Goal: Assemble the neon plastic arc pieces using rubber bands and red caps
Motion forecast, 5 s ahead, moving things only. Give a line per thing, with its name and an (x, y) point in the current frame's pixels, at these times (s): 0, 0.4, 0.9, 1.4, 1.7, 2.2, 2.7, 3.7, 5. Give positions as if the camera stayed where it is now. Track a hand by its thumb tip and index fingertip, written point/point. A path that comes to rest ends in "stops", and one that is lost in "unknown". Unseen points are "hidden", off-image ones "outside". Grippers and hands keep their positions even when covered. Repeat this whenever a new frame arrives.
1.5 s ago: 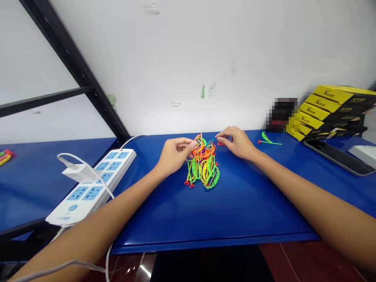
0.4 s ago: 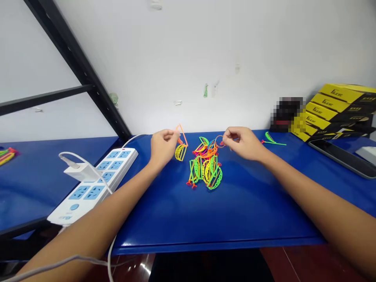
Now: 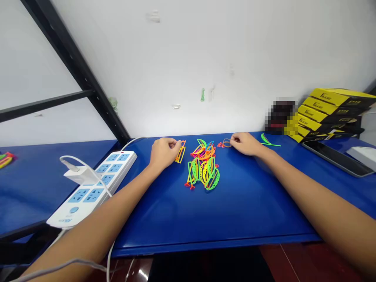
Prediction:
orange plastic arc: (206, 155) (206, 155) (207, 154) (207, 153) (204, 151) (202, 148) (194, 148) (203, 156) (181, 152)
left hand: (180, 142)/(179, 150) (183, 142)/(182, 145) (192, 146)/(191, 150) (201, 152)/(199, 146) (202, 154)/(201, 153) (196, 147)/(196, 149) (193, 141)/(194, 145) (207, 155)/(205, 161) (180, 144)/(180, 145)
right hand: (231, 142)/(233, 146) (220, 142)/(223, 147) (213, 155)/(213, 156) (212, 147)/(212, 151) (208, 149)/(208, 150) (214, 145)/(212, 147) (220, 145)/(219, 147) (210, 145)/(208, 149) (226, 139)/(227, 142)

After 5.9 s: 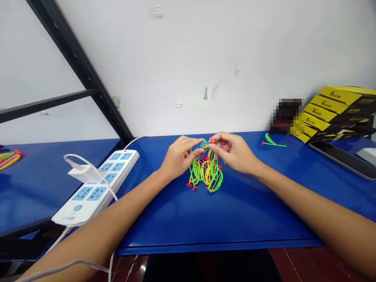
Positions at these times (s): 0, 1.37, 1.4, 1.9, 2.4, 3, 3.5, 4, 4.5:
blue plastic arc: (205, 146) (200, 149) (200, 148) (203, 147) (204, 154) (206, 162) (181, 137) (189, 146) (184, 153)
brown rubber band: hidden hidden hidden hidden hidden (211, 152) (220, 140) (233, 141) (230, 143)
red plastic cap: (212, 141) (224, 144) (224, 144) (223, 145) hidden hidden hidden hidden hidden
left hand: (204, 150)/(205, 142) (203, 145)/(201, 147) (203, 145)/(201, 147) (206, 149)/(204, 149) (209, 152)/(207, 156) (211, 155)/(207, 161) (185, 131)/(181, 141) (190, 139)/(187, 145) (184, 143)/(182, 143)
right hand: (209, 145)/(209, 145) (226, 144)/(228, 146) (226, 144)/(228, 146) (226, 146)/(225, 148) (205, 154)/(206, 155) (212, 146)/(213, 149) (225, 141)/(227, 143) (237, 141)/(240, 144) (235, 139)/(235, 142)

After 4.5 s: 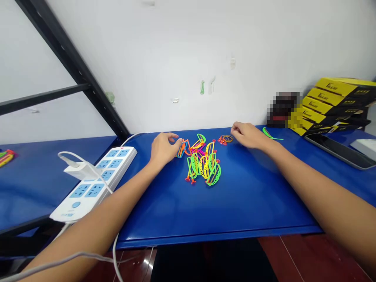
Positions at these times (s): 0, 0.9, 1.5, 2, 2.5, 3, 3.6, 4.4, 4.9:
green plastic arc: (201, 139) (204, 138) (199, 140) (200, 143) (186, 135) (192, 139) (201, 154) (184, 139) (180, 142)
left hand: (181, 140)/(179, 140) (196, 144)/(196, 146) (201, 147)/(202, 133) (199, 146)/(200, 145) (183, 133)/(184, 132) (193, 140)/(196, 139) (206, 150)/(203, 153) (183, 133)/(182, 138) (178, 136)/(178, 140)
right hand: (232, 135)/(232, 138) (203, 147)/(201, 147) (207, 133)/(211, 138) (207, 147)/(206, 148) (230, 129)/(228, 129) (217, 143)/(218, 143) (208, 144)/(206, 148) (232, 130)/(233, 135) (232, 132)/(231, 136)

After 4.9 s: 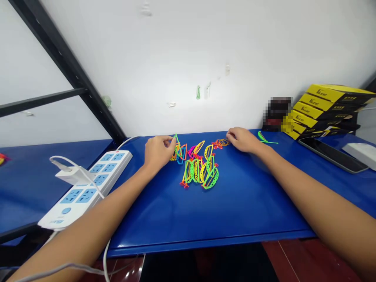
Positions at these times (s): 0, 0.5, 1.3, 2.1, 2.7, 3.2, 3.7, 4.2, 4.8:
green plastic arc: (176, 145) (177, 153) (176, 154) hidden hidden hidden hidden hidden hidden
yellow plastic arc: (209, 152) (209, 152) (209, 152) (208, 153) (203, 159) (196, 146) (181, 134) (192, 142) (199, 152)
left hand: (175, 139)/(175, 143) (176, 142)/(177, 143) (176, 141)/(176, 142) (192, 150)/(192, 149) (193, 150)/(193, 149) (193, 147)/(195, 146) (180, 134)/(181, 138) (190, 143)/(190, 144) (199, 149)/(198, 155)
right hand: (228, 135)/(228, 139) (220, 140)/(219, 141) (224, 135)/(226, 138) (213, 146)/(207, 147) (206, 155)/(204, 154) (205, 145)/(203, 147) (222, 130)/(221, 130) (211, 144)/(212, 147) (200, 146)/(199, 150)

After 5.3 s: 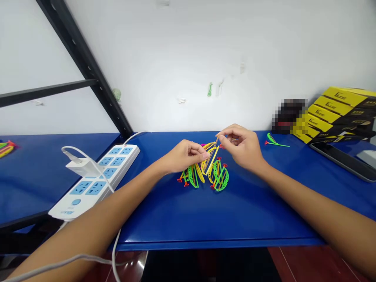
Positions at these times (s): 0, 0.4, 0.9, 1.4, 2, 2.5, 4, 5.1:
yellow plastic arc: (211, 157) (178, 129) (183, 140) (185, 146) stops
yellow-orange plastic arc: (209, 146) (209, 146) (209, 146) (209, 146) (208, 146) (208, 148) (200, 141) (188, 128)
brown rubber band: (214, 147) (227, 146) (236, 136) (234, 139) hidden hidden hidden hidden
red plastic cap: hidden hidden hidden hidden hidden hidden (208, 137) (225, 139)
left hand: (215, 154)/(208, 159) (181, 125)/(179, 136) (181, 139)/(179, 144) (183, 142)/(178, 144) (180, 142)/(176, 144) (189, 139)/(187, 142) (205, 143)/(204, 144) (189, 128)/(186, 130)
right hand: (219, 137)/(218, 139) (224, 142)/(225, 144) (238, 135)/(240, 139) (237, 138)/(239, 140) (219, 146)/(212, 142) (213, 148)/(208, 145) (227, 128)/(225, 132) (227, 140)/(224, 142)

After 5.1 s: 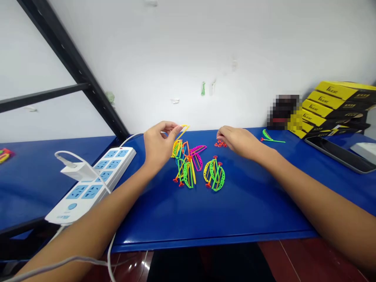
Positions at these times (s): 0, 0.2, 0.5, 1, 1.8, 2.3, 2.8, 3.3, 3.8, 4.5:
yellow-orange plastic arc: (182, 130) (190, 142) (196, 143) (203, 152) (177, 135) (182, 142) (180, 147) hidden hidden hidden
green plastic arc: (214, 173) (214, 173) (214, 173) (214, 173) (214, 173) (214, 173) (214, 173) (217, 169) (205, 151) (191, 143)
brown rubber band: hidden hidden hidden hidden (217, 150) (227, 140) (228, 140) hidden hidden hidden
red plastic cap: (215, 157) (215, 157) (215, 157) (215, 157) (215, 157) (215, 157) (215, 157) (215, 154) (209, 138) hidden
left hand: (182, 130)/(180, 132) (192, 138)/(189, 137) (197, 144)/(195, 136) (206, 152)/(203, 149) (179, 133)/(176, 136) (183, 137)/(183, 139) (180, 143)/(178, 147) (185, 140)/(184, 142) (205, 150)/(204, 147) (196, 138)/(192, 146)
right hand: (222, 140)/(219, 142) (219, 140)/(218, 142) (216, 146)/(216, 148) (205, 146)/(202, 148) (214, 149)/(216, 149) (228, 140)/(233, 143) (231, 137)/(232, 138) (209, 155)/(218, 156) (209, 139)/(213, 139) (229, 124)/(228, 124)

